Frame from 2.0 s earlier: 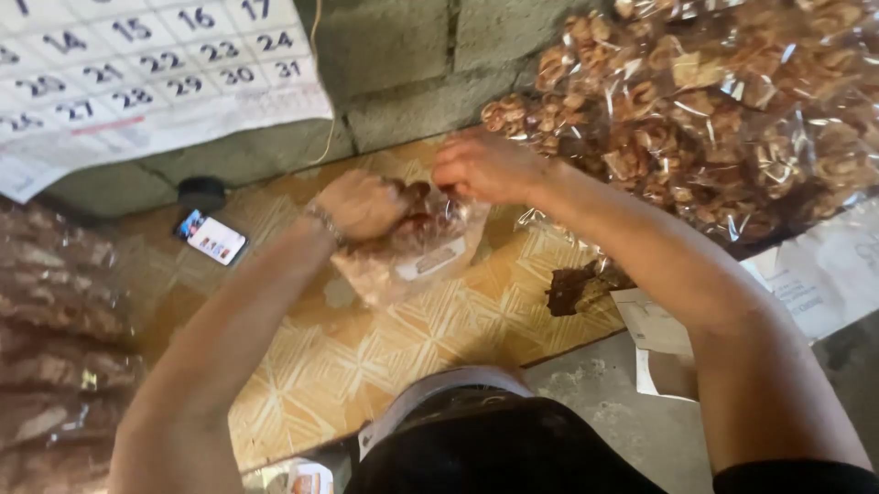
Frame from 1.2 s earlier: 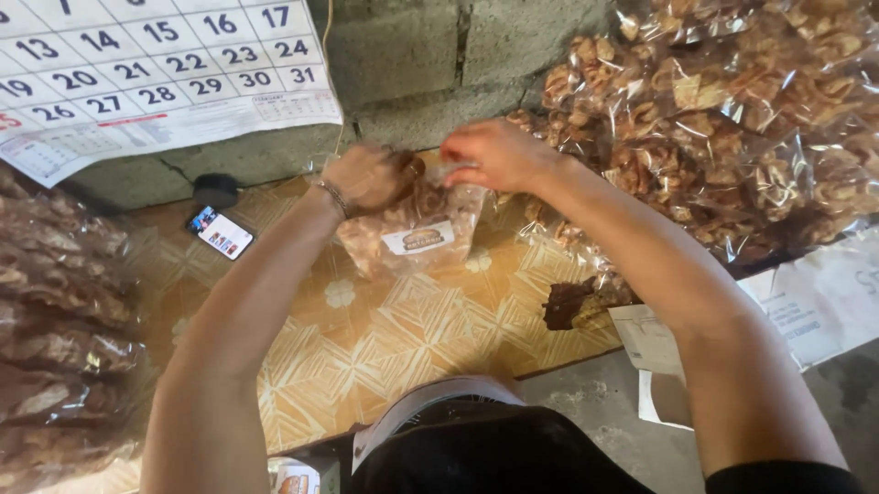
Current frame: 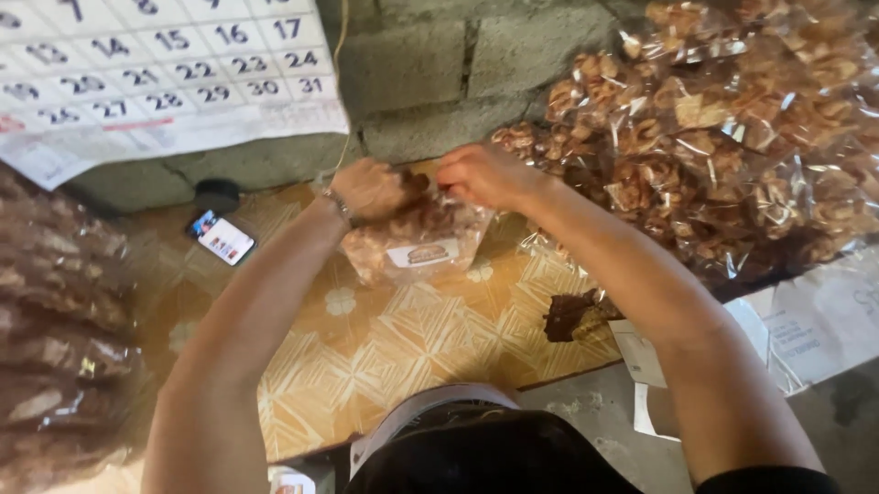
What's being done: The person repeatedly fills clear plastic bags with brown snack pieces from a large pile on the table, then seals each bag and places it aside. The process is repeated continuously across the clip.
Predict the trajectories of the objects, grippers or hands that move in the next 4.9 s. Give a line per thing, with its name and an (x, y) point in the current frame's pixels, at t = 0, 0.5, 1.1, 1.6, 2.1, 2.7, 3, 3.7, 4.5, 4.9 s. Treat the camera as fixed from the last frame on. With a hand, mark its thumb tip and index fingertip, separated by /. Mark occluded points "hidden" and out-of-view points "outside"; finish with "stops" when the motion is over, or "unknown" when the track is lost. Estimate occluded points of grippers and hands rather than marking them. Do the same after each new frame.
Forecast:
large labeled bag of snacks: (418, 239) (420, 292) (415, 301) (418, 305) (441, 280) (438, 309) (430, 312) (420, 311) (347, 277) (365, 300)
left hand: (413, 204)/(398, 202) (442, 365)/(451, 355) (453, 381)/(449, 378) (444, 394)/(454, 377) (441, 308)/(449, 296) (330, 315)/(337, 318) (335, 331)/(342, 331) (327, 321)/(332, 318) (334, 283)/(336, 251) (363, 293)/(362, 286)
right hand: (450, 199)/(453, 196) (469, 374)/(472, 377) (389, 334)/(375, 295) (376, 280)/(374, 246) (515, 277)/(507, 262) (500, 299)/(510, 298) (398, 307)/(405, 278) (440, 288)/(440, 254) (414, 256)/(410, 217) (405, 269)/(405, 270)

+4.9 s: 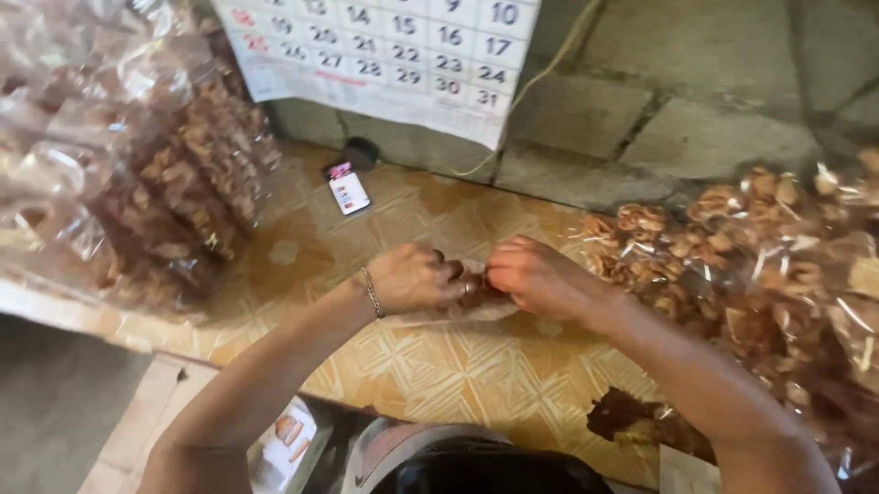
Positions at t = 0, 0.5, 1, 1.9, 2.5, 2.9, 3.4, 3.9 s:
large labeled bag of snacks: (456, 296) (431, 295) (369, 242) (375, 216) (365, 139) (297, 83) (296, 106) (316, 118)
smartphone: (346, 188) (346, 188) (346, 188) (346, 188) (349, 190) (387, 202) (395, 178) (395, 178)
left hand: (458, 290)/(460, 283) (375, 295)/(373, 297) (292, 178)/(270, 176) (307, 149)/(300, 137) (341, 198)/(345, 175) (404, 217)/(406, 196) (352, 206)/(345, 215) (316, 165)/(312, 185)
right hand: (503, 287)/(504, 288) (467, 302)/(465, 290) (383, 205)/(383, 203) (427, 195)/(414, 185) (430, 118)/(396, 107) (317, 22)/(304, 20) (300, 60)/(303, 62) (301, 46)/(301, 49)

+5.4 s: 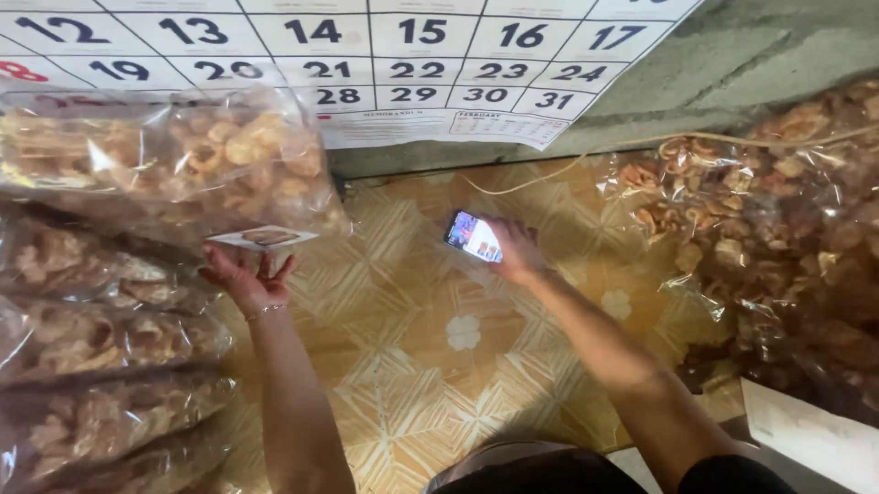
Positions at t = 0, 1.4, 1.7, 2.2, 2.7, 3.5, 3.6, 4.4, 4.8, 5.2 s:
large labeled bag of snacks: (179, 172) (168, 354) (168, 354) (168, 354) hidden hidden hidden hidden hidden hidden
smartphone: (477, 237) hidden hidden hidden (497, 204) stops
large clear plastic bag: hidden outside outside outside outside outside outside (570, 358) stops
small snack packet: hidden hidden hidden hidden hidden hidden hidden (732, 274) (690, 274) (713, 338)
left hand: (197, 242)/(202, 270) outside outside outside outside outside outside unknown
right hand: (490, 264)/(484, 216) outside outside outside outside outside outside (681, 299)/(717, 256) (655, 305)/(678, 273) (697, 332)/(711, 321)

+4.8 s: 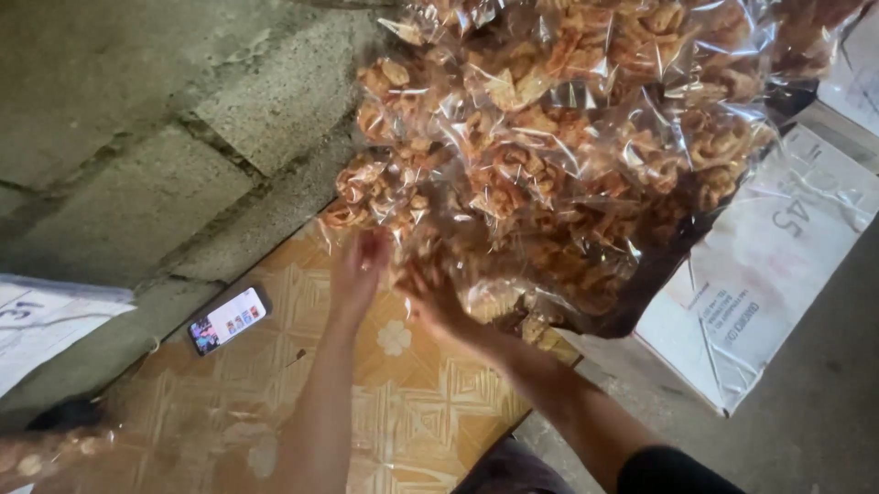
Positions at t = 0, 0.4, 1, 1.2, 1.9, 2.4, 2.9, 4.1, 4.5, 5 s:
small snack packet: (419, 272) (425, 334) (405, 340) (405, 341) (385, 342) (377, 362) (345, 420) (400, 393) (396, 370) (400, 356)
small snack packet: hidden hidden hidden hidden (315, 256) (320, 296) (279, 357) (328, 378) (331, 370) (331, 360)
left hand: (387, 251)/(378, 244) (406, 86)/(406, 107) (323, 249)/(337, 244) (325, 322)/(325, 322) (317, 257)/(300, 267) (325, 295)/(313, 314) (253, 347)/(262, 353) (364, 382)/(371, 382) (371, 375)/(378, 375) (338, 356)/(292, 346)
right hand: (415, 314)/(395, 284) (424, 330)/(389, 330) (421, 342)/(414, 298) (420, 343)/(411, 304) (408, 332)/(404, 299) (368, 366)/(381, 345) (349, 407)/(331, 392) (390, 400)/(419, 357) (404, 377)/(415, 375) (411, 350)/(421, 327)

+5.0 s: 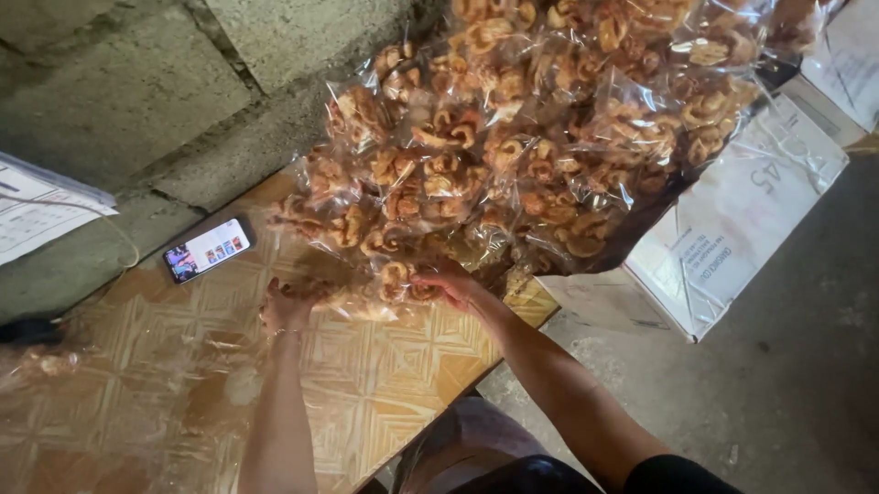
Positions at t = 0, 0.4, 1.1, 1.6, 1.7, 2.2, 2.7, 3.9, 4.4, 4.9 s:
large clear plastic bag: (206, 405) (206, 405) (206, 405) (206, 405) (206, 405) (256, 404) (296, 389) (286, 437) (256, 463) (336, 411)
small snack packet: (391, 285) (390, 284) (380, 335) (328, 487) outside (407, 393) outside (292, 415) outside (268, 418)
small snack packet: (313, 296) (341, 292) hidden hidden hidden hidden hidden hidden hidden hidden
left hand: (322, 292)/(273, 280) (339, 287)/(341, 281) (344, 340)/(330, 330) (334, 489)/(300, 437) (328, 488)/(305, 443) (362, 452)/(339, 436) (343, 420)/(342, 414) (408, 461)/(410, 438) (388, 412)/(382, 400) (345, 451)/(346, 454)
right hand: (404, 278)/(412, 262) (416, 282)/(423, 266) (407, 319)/(408, 317) (384, 473)/(356, 446) (356, 479)/(345, 432) (438, 376)/(437, 373) (316, 439)/(304, 445) (347, 377)/(317, 395) (278, 412)/(266, 426) (292, 445)/(294, 401)

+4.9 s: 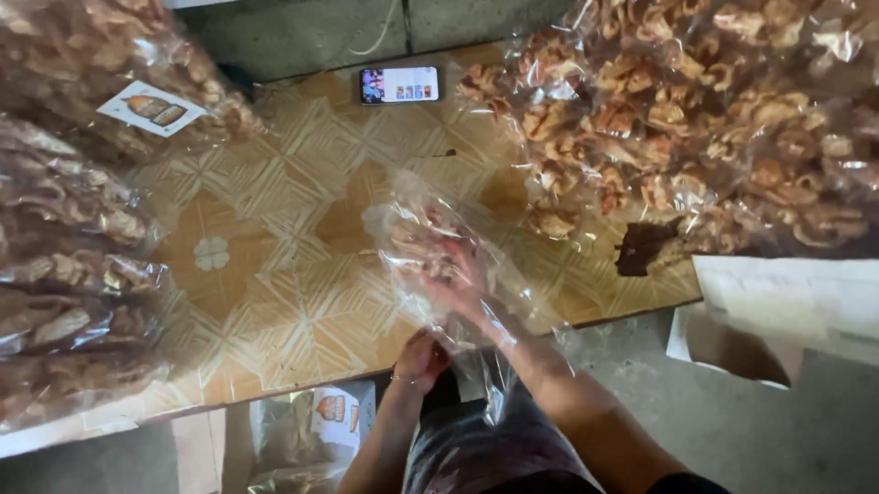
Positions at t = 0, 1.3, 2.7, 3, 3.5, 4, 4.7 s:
large clear plastic bag: (460, 281) (450, 313) (421, 252) stops
small snack packet: (429, 244) (419, 272) (424, 218) stops
small snack packet: (552, 220) (552, 220) (585, 199) (619, 243) (582, 252) (629, 240) (643, 223)
left hand: (439, 324)/(437, 328) (402, 339)/(390, 311) (525, 130)/(504, 144) (490, 120)/(502, 120) (588, 255)/(576, 230) (621, 222)/(590, 192) (538, 77)/(519, 62)
right hand: (420, 285)/(442, 247) (420, 308)/(421, 269) (571, 230)/(565, 208) (617, 253)/(624, 231) (587, 229)/(565, 230) (594, 251)/(597, 226) (656, 218)/(643, 218)

